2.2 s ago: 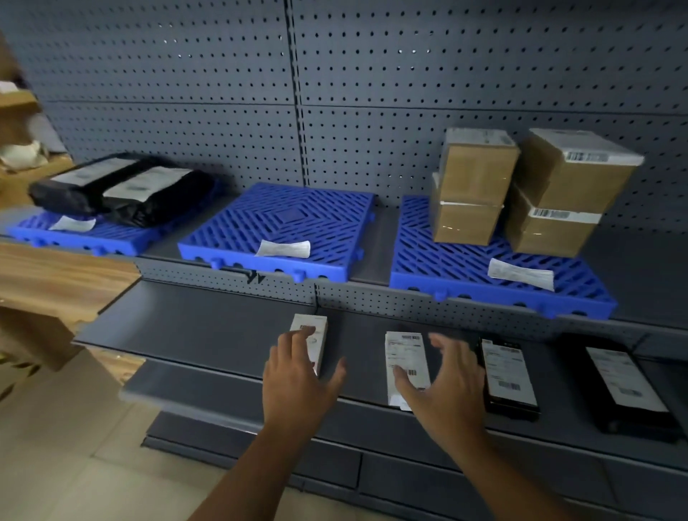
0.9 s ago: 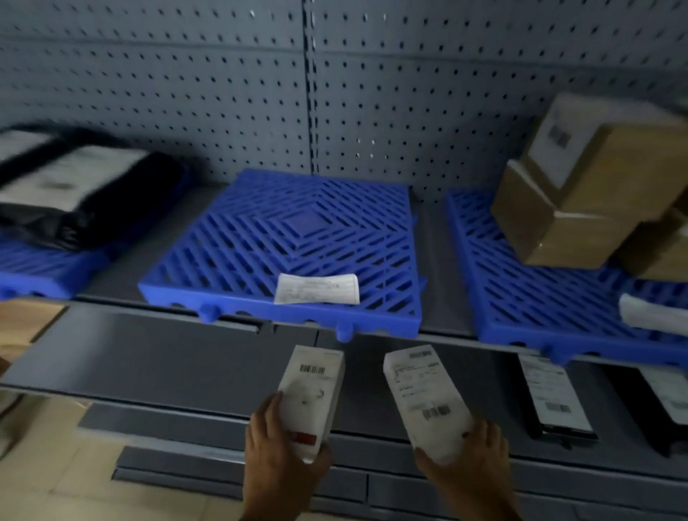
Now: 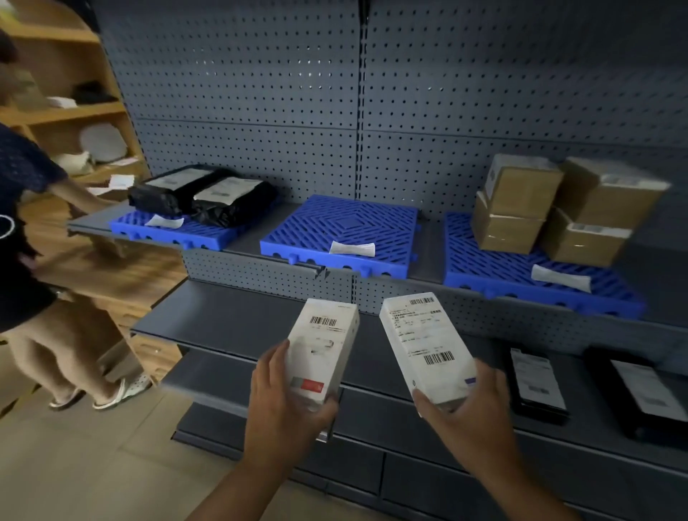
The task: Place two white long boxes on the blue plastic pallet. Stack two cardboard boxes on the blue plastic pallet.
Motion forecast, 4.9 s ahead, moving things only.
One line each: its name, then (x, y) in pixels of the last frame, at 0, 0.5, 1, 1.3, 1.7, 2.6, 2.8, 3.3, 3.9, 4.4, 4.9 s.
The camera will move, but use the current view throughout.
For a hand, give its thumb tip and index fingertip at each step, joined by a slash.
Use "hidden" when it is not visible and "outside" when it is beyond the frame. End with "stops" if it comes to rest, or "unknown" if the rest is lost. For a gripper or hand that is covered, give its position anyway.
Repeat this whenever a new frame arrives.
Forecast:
white long box with red patch: (323, 347) (314, 286) (315, 199) (319, 188) (324, 206) (322, 202) (321, 208) stops
white long box with blue patch: (428, 347) (427, 272) (401, 204) (391, 199) (386, 211) (380, 211) (384, 216) stops
left hand: (334, 400)/(289, 343) (319, 336)/(272, 277) (326, 225)/(277, 186) (330, 205)/(289, 175) (338, 221)/(297, 190) (335, 194)/(299, 178) (350, 187)/(334, 173) (548, 317)/(549, 314) outside outside outside
right hand: (415, 400)/(462, 361) (403, 317)/(467, 284) (381, 224)/(429, 215) (372, 210)/(421, 206) (354, 221)/(418, 210) (342, 210)/(413, 210) (362, 208)/(427, 207) (560, 316)/(599, 313) outside outside outside

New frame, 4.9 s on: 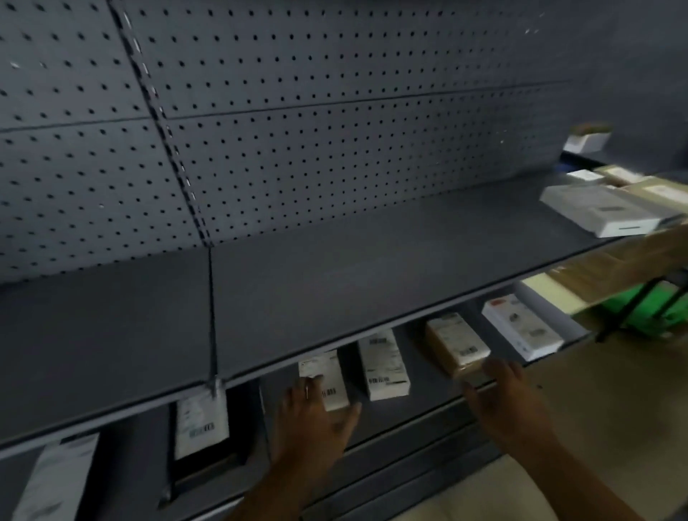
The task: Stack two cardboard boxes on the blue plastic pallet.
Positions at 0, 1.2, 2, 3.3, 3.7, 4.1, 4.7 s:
cardboard box with white label: (324, 378) (334, 385) outside hidden hidden outside hidden
cardboard box with white label: (457, 344) (446, 348) outside outside outside outside outside
left hand: (358, 401)/(319, 375) (370, 399)/(312, 376) outside unknown
right hand: (461, 391)/(481, 375) (442, 383)/(472, 346) outside/(170, 516) unknown

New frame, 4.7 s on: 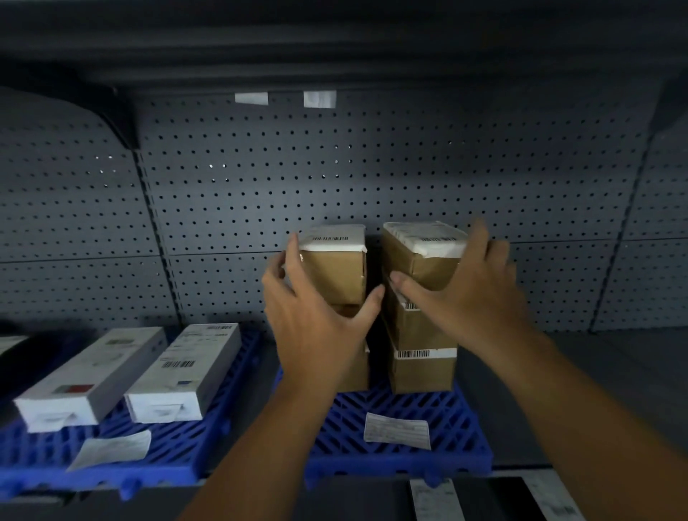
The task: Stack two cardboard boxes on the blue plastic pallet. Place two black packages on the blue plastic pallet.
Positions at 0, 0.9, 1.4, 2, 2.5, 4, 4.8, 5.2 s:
left hand: (383, 292)/(292, 237) (386, 296)/(285, 262) (388, 321)/(282, 283) (375, 345)/(276, 297) (377, 346)/(275, 299) (367, 340)/(276, 304) (528, 513)/(489, 461) outside
right hand: (391, 280)/(467, 219) (389, 298)/(492, 223) (387, 312)/(495, 248) (386, 342)/(486, 287) (384, 343)/(480, 288) (397, 336)/(488, 272) (573, 494)/(648, 424) outside

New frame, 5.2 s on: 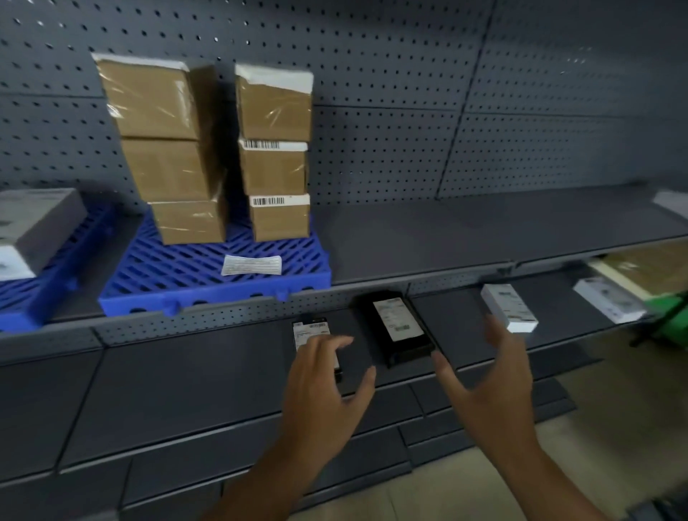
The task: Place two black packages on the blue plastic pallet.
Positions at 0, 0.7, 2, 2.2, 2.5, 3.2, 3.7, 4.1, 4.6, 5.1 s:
slim black package with label: (313, 338) (313, 338) (180, 511) outside hidden hidden hidden outside outside outside
black plastic-wrapped package with label: (397, 325) (397, 325) (270, 394) (186, 448) outside outside outside outside outside outside
left hand: (372, 370)/(351, 341) (355, 358)/(313, 342) outside outside unknown
right hand: (439, 356)/(485, 321) (409, 341)/(442, 317) (304, 438)/(298, 369) (227, 509)/(224, 404) outside unknown

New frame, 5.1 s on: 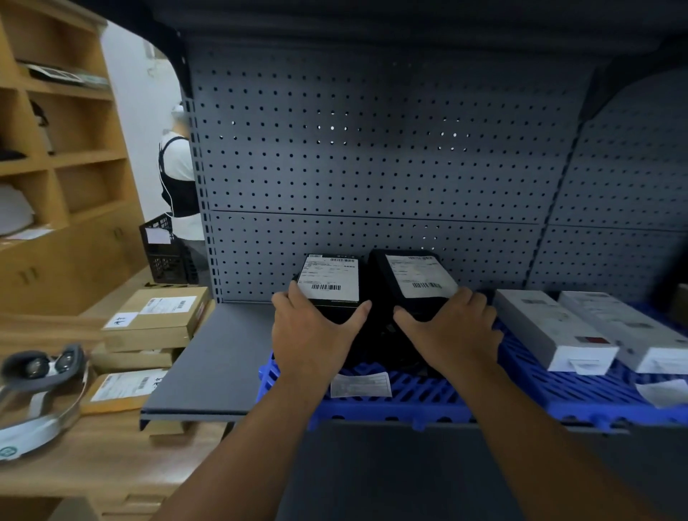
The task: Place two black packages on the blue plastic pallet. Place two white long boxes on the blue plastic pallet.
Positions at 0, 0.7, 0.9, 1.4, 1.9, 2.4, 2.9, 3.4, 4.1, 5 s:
left hand: (373, 302)/(300, 282) (372, 302)/(291, 277) (387, 286)/(330, 260) outside outside outside outside outside outside outside
right hand: (393, 307)/(461, 291) (388, 316)/(458, 278) (414, 303)/(482, 275) outside outside outside outside outside outside outside

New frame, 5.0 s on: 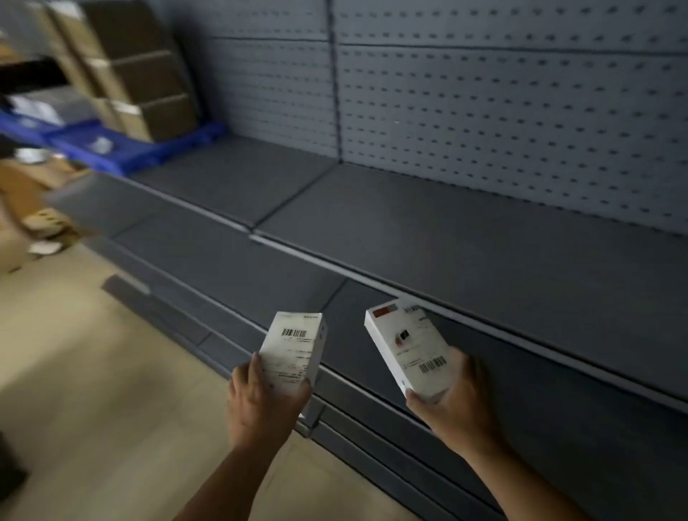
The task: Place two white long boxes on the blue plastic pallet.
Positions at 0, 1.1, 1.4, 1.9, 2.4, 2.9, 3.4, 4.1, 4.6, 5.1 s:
white long box with red stripe: (292, 350) outside outside outside outside outside (14, 58) (23, 69) (22, 70) outside
white long box with product picture: (411, 347) (22, 234) outside outside outside outside (4, 52) (22, 66) (12, 64) outside
left hand: (310, 381)/(259, 354) outside outside outside outside outside (15, 67)/(18, 59) (37, 92)/(21, 65) (38, 94)/(23, 67) outside
right hand: (410, 400)/(446, 357) (5, 256)/(62, 213) outside/(20, 187) outside outside outside/(16, 60) (20, 72)/(46, 68) (42, 92)/(63, 81) (40, 93)/(60, 68) (2, 68)/(31, 62)

